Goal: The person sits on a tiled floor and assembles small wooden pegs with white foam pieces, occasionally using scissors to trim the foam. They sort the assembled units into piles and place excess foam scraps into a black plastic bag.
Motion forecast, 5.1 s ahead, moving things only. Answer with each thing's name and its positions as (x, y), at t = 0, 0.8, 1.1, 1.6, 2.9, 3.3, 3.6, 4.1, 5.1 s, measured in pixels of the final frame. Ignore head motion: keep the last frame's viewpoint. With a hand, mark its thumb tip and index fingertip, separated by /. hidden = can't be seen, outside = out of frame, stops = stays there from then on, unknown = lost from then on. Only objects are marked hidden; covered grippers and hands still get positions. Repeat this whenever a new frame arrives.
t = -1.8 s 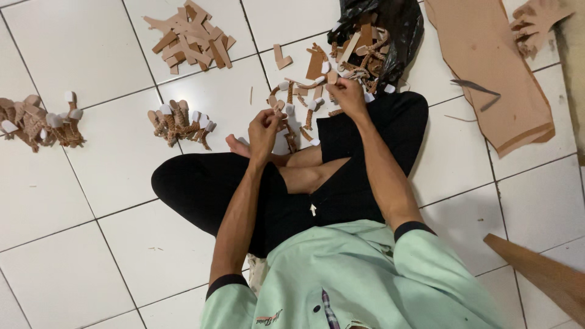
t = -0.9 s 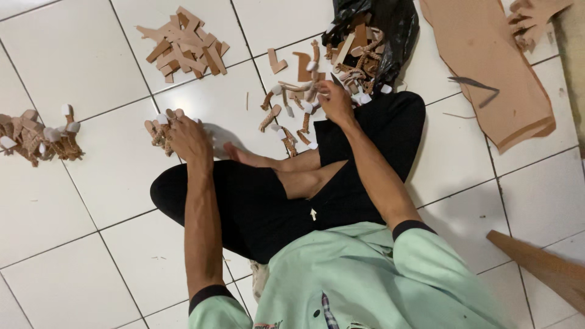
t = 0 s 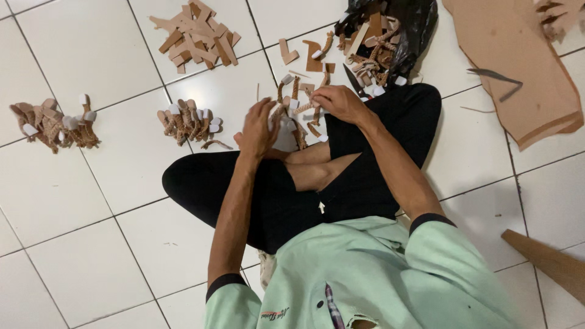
left hand: (277, 117)/(274, 104) (267, 102)/(275, 97) (260, 103)/(266, 95) (258, 104)/(266, 105) (285, 108)/(287, 104) (211, 111)/(202, 111) (226, 116)/(217, 115) (307, 121)/(310, 118) (276, 108)/(271, 102)
right hand: (314, 99)/(313, 99) (323, 41)/(321, 40) (324, 71)/(325, 62) (312, 83)/(317, 66) (292, 118)/(291, 113) (363, 69)/(365, 65) (357, 72)/(363, 56) (314, 105)/(315, 95) (300, 119)/(307, 111)

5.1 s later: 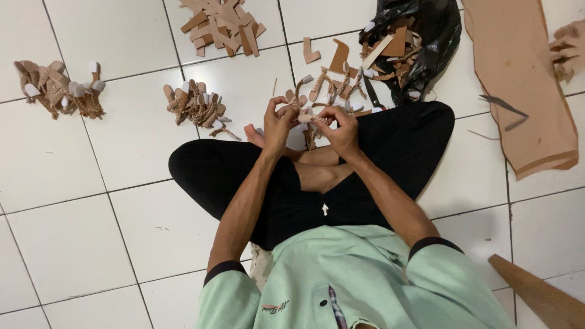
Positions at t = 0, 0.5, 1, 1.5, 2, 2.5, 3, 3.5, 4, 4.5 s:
left hand: (292, 106)/(287, 100) (236, 108)/(228, 106) (291, 117)/(289, 109) (292, 120)/(291, 113) (309, 120)/(312, 122) (286, 100)/(290, 110) (303, 111)/(304, 106) (298, 106)/(301, 107) (214, 97)/(199, 93) (212, 136)/(233, 107)
right hand: (316, 120)/(323, 113) (332, 100)/(336, 94) (349, 91)/(350, 82) (375, 75)/(377, 66) (318, 127)/(316, 123) (395, 82)/(398, 69) (330, 102)/(329, 91) (308, 115)/(310, 104) (336, 104)/(342, 96) (297, 140)/(292, 125)

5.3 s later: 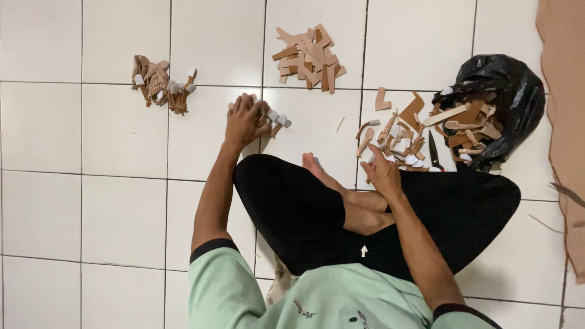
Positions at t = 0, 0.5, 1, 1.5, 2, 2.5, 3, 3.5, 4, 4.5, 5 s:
bunch of foam-tipped pegs: (258, 117) (227, 129) stops
left hand: (273, 123)/(266, 101) (278, 120)/(274, 98) (274, 120)/(272, 121) (321, 150)/(325, 146) (351, 178)/(345, 172) (368, 193)/(350, 180) (355, 166)/(350, 150) (368, 152)/(364, 128) (384, 151)/(381, 131) (481, 108)/(479, 97) (460, 76)/(476, 40)
right hand: (360, 163)/(368, 143) (360, 162)/(368, 142) (363, 154)/(371, 133) (364, 160)/(373, 132) (353, 187)/(354, 181) (358, 192)/(358, 191) (405, 156)/(417, 150) (430, 148)/(445, 141) (479, 143)/(513, 141) (532, 126)/(563, 119) outside

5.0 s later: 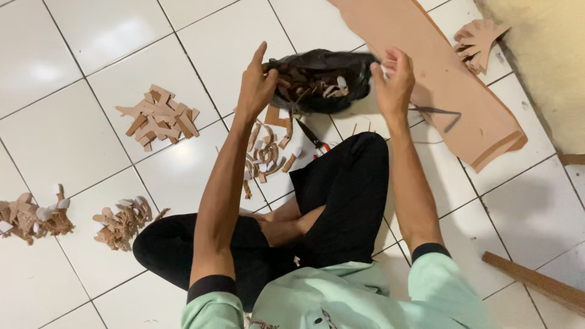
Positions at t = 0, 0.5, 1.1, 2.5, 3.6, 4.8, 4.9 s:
black plastic bag: (320, 80) (309, 90) (310, 96) (310, 96) (310, 96) (321, 91) (329, 85)
left hand: (272, 71)/(263, 39) (274, 92)/(260, 58) (264, 160)/(249, 135) (236, 132)/(228, 122) (268, 173)/(268, 163) (277, 90)/(277, 93) (276, 118)/(266, 112)
right hand: (378, 63)/(390, 49) (271, 174)/(270, 134) (263, 167)/(248, 136) (257, 177)/(251, 160) (283, 200)/(273, 165) unknown

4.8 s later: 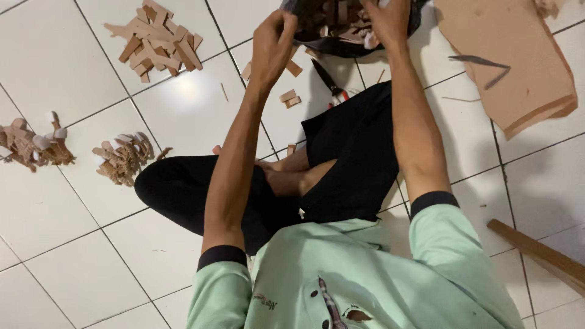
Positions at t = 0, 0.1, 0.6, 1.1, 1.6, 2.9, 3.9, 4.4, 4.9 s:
black plastic bag: (352, 20) (361, 13) (356, 27) (359, 4) outside outside (355, 7) stops
brown L-shaped foam scrap: (292, 64) (292, 64) (292, 64) (292, 64) (292, 47) hidden (321, 70) (302, 78) (372, 25)
left hand: (298, 12)/(297, 17) (294, 51)/(282, 42) (286, 125)/(284, 115) (258, 94)/(252, 85) (288, 58)/(286, 47) (308, 0)/outside (288, 108)/(288, 106) (294, 105)/(291, 101) (288, 123)/(277, 108)

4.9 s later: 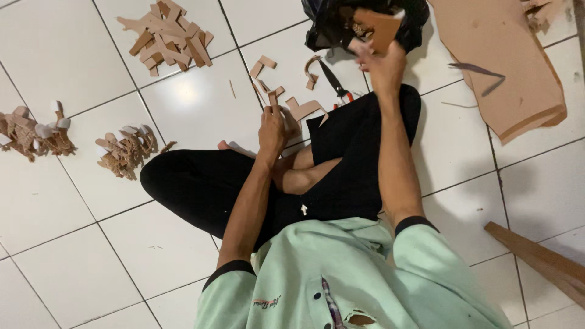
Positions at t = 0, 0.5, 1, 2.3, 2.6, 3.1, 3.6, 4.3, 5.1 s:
red-handled scissors: (341, 91) (341, 91) (322, 83) (277, 173) (273, 175) (282, 171) (287, 170) (276, 171) (281, 178)
tan notched foam piece: hidden (285, 122) (283, 109) (260, 103) (265, 106) (268, 109) (281, 120) (264, 101) (274, 109)
left hand: (293, 124)/(282, 108) (277, 111)/(273, 107) (275, 109)/(266, 100) (265, 120)/(252, 101) (270, 124)/(256, 103) (274, 127)/(262, 106) (294, 139)/(283, 117) (259, 114)/(251, 100) (279, 127)/(268, 107)
right hand: (356, 49)/(367, 48) (319, 109)/(327, 95) (332, 74)/(340, 56) (296, 160)/(296, 153) (295, 162)/(297, 153) (297, 160)/(305, 162) (307, 154)/(310, 161) (294, 154)/(294, 153) (298, 157)/(303, 162)

